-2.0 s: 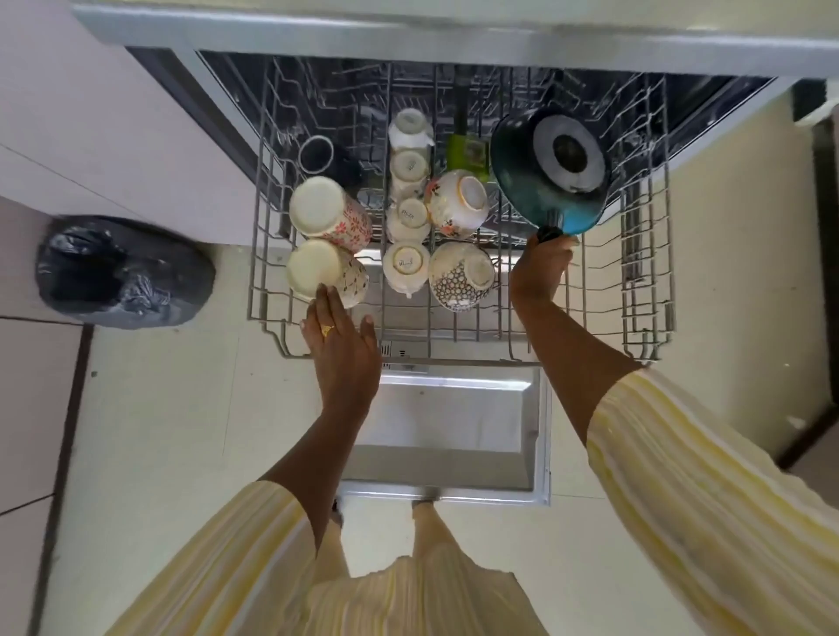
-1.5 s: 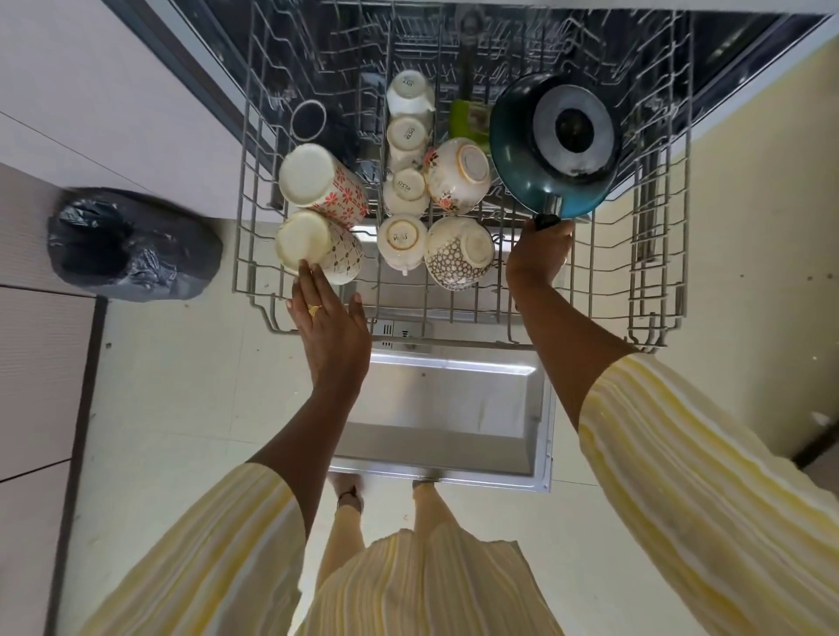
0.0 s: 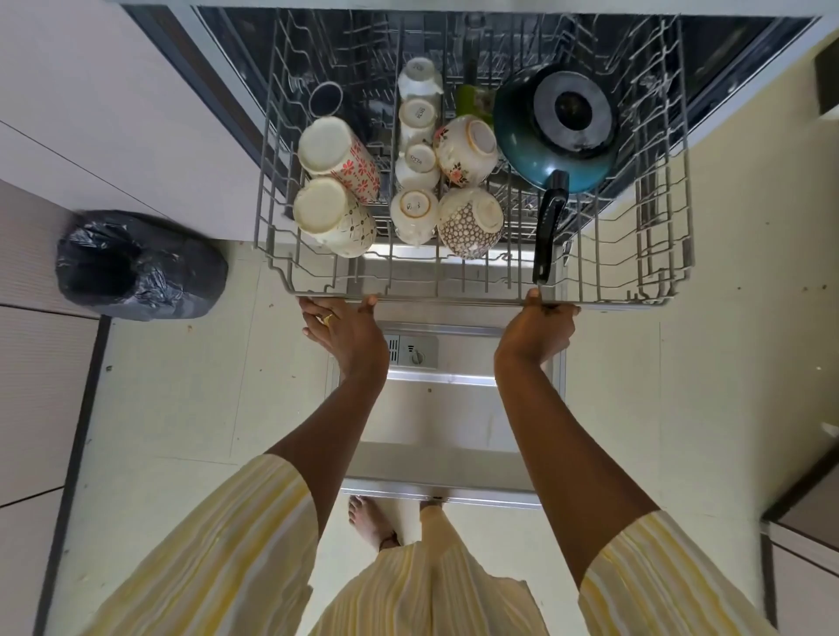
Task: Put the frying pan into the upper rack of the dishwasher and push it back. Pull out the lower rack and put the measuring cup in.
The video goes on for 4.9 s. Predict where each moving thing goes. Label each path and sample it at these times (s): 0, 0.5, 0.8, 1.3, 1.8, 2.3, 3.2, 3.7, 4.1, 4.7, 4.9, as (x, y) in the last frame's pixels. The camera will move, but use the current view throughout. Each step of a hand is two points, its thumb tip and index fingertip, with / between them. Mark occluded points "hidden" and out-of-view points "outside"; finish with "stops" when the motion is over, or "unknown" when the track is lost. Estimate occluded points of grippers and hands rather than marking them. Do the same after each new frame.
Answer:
upper dishwasher rack: (475, 155) (478, 107) (477, 94) (475, 82) (469, 141) stops
lower dishwasher rack: hidden (456, 190) (456, 190) (456, 190) (456, 190) (460, 192) (454, 256) (445, 272) (455, 267) stops
left hand: (369, 299)/(308, 297) (372, 189)/(316, 189) (362, 148)/(329, 147) (374, 122)/(319, 124) (425, 212)/(419, 177) (433, 236)/(438, 206) (417, 370)/(430, 337) (396, 398)/(411, 364) (341, 436)/(342, 405) (44, 514)/(21, 475) outside
right hand: (534, 290)/(554, 304) (543, 178)/(542, 196) (546, 146)/(536, 164) (552, 116)/(564, 129) (473, 220)/(491, 188) (478, 230)/(477, 207) (468, 369)/(462, 343) (456, 390)/(464, 364) (398, 426)/(404, 392) (43, 511)/(50, 453) outside

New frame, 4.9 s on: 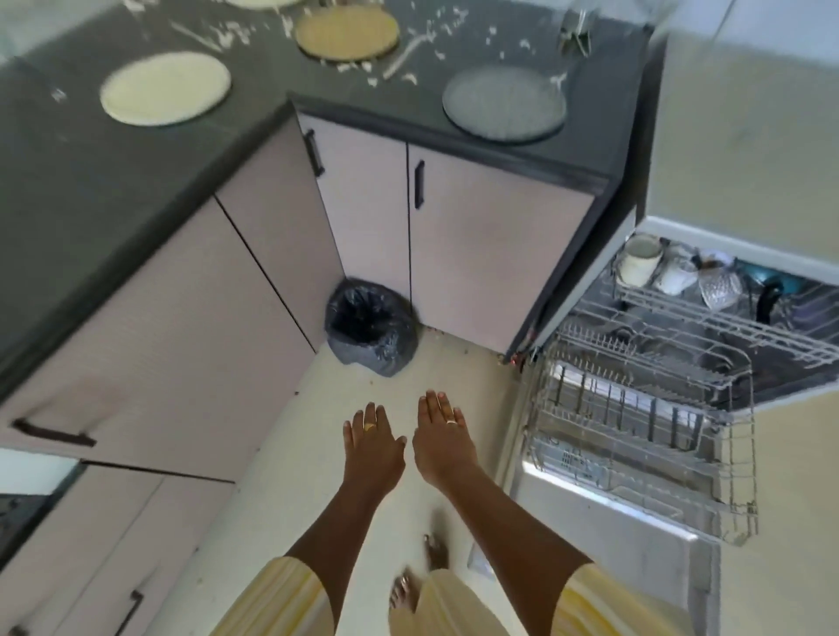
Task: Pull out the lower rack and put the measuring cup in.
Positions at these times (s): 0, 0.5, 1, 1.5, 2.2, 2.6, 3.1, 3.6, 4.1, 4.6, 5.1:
larger steel measuring cup: hidden outside outside outside outside outside outside outside (470, 1) outside (446, 71)
smaller steel measuring cup: (577, 22) (577, 22) (577, 22) (577, 22) (577, 22) (577, 22) (577, 22) (577, 22) (572, 15) outside (511, 78)
left hand: (400, 431)/(376, 401) (370, 223)/(344, 201) (333, 94)/(305, 75) (348, 8)/(338, 22) outside/(338, 10) outside/(325, 6) outside outside (458, 21)/(464, 27) (439, 28)/(452, 26) (425, 104)/(436, 108)
right hand: (419, 426)/(426, 387) (390, 231)/(396, 199) (372, 100)/(377, 70) (418, 38)/(426, 9) (453, 11)/outside (444, 7)/outside (449, 4)/outside (544, 27)/(547, 29) (573, 39)/(584, 37) (538, 24)/(544, 19) (507, 111)/(513, 101)

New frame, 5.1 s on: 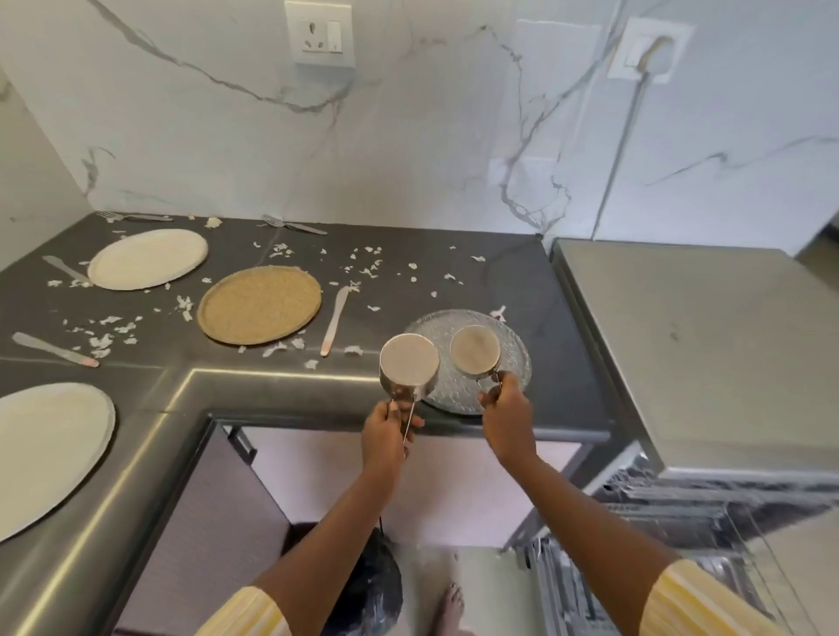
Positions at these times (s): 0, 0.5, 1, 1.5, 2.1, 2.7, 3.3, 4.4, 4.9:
larger steel measuring cup: (409, 366) (571, 530) (690, 607) (653, 582) (628, 576) (635, 578) (624, 572) (632, 572) (641, 575)
smaller steel measuring cup: (476, 351) (663, 556) outside outside (664, 610) (667, 612) (655, 606) (664, 601) (656, 599)
left hand: (394, 405)/(411, 411) (545, 577)/(565, 589) (648, 634)/outside (628, 584)/(621, 590) (600, 594)/(611, 592) (598, 580)/(611, 587) (593, 574)/(591, 579) (604, 571)/(596, 570) (622, 591)/(625, 548)
right hand: (488, 393)/(489, 378) (677, 621)/(677, 597) outside outside (641, 614)/(639, 614) (645, 613)/(642, 610) (634, 602)/(619, 601) (657, 615)/(670, 595) (662, 606)/(663, 584)

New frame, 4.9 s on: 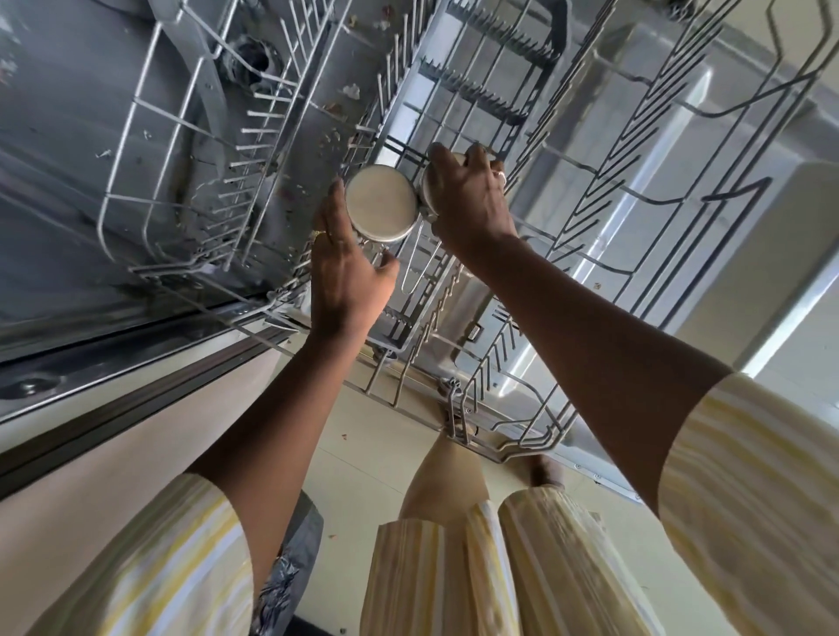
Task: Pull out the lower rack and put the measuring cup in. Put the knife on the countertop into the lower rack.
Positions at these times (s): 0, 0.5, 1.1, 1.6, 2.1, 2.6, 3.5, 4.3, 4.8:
smaller steel measuring cup: (437, 191) (438, 196) (435, 204) (434, 218) (449, 220) (449, 220) (449, 220) hidden hidden
left hand: (391, 255)/(331, 185) (405, 234)/(337, 157) (399, 240)/(344, 166) (352, 259)/(339, 192) (354, 337)/(370, 273) (426, 556)/(378, 511) unknown
right hand: (451, 191)/(426, 150) (456, 195)/(430, 160) (447, 219)/(439, 156) (443, 237)/(441, 174) (460, 313)/(448, 254) (421, 531)/(390, 441) unknown

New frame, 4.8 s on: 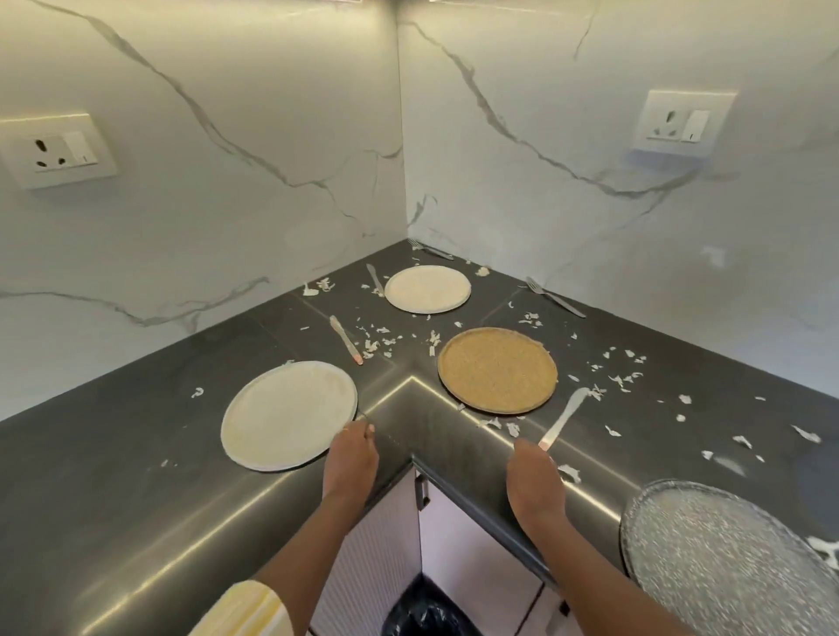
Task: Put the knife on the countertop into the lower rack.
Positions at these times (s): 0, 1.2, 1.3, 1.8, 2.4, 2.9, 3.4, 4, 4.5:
steel table knife: (346, 340) (346, 340) (350, 340) (347, 317) (468, 392) (484, 427) (472, 428) (495, 468) (489, 452)
steel table knife: (562, 420) (562, 420) (562, 420) (562, 420) (547, 452) (542, 449) (554, 454) (545, 450) (558, 440)
left hand: (363, 428)/(368, 433) (352, 333)/(338, 335) (353, 336)/(340, 337) (358, 323)/(352, 337) (468, 386)/(470, 383) (486, 451)/(485, 415) (473, 448)/(475, 430) (498, 488)/(497, 466) (492, 469)/(491, 451)
right hand: (531, 458)/(518, 455) (555, 417)/(561, 420) (555, 418)/(562, 420) (556, 414)/(557, 419) (561, 439)/(558, 435) (546, 444)/(545, 441) (560, 448)/(558, 450) (556, 458)/(549, 449) (561, 446)/(559, 444)

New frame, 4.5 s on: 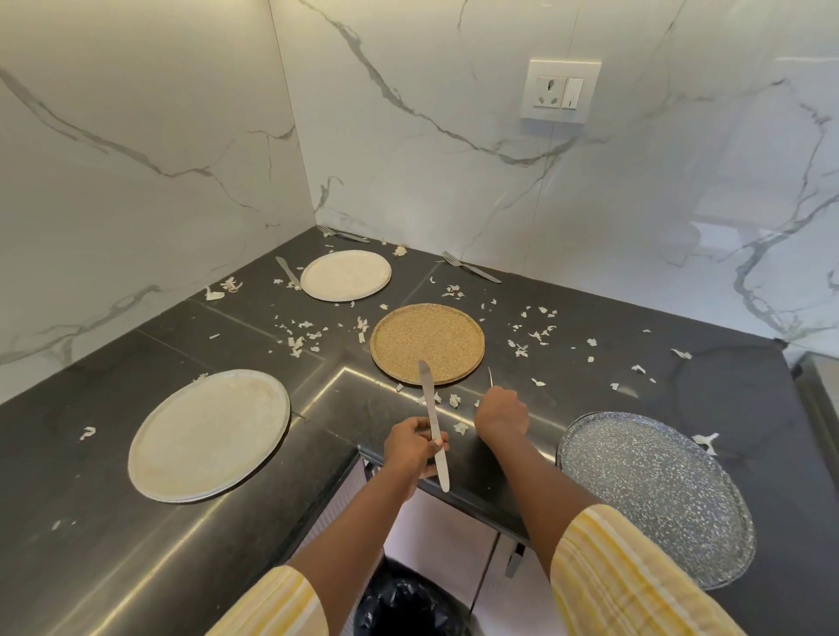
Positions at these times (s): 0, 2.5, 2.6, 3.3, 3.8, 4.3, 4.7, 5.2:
steel table knife: (434, 425) outside outside hidden hidden hidden hidden hidden
steel table knife: (494, 400) outside outside hidden hidden hidden hidden hidden
left hand: (438, 441)/(435, 424) outside outside outside outside outside outside outside
right hand: (497, 405)/(495, 404) outside outside outside outside outside outside outside

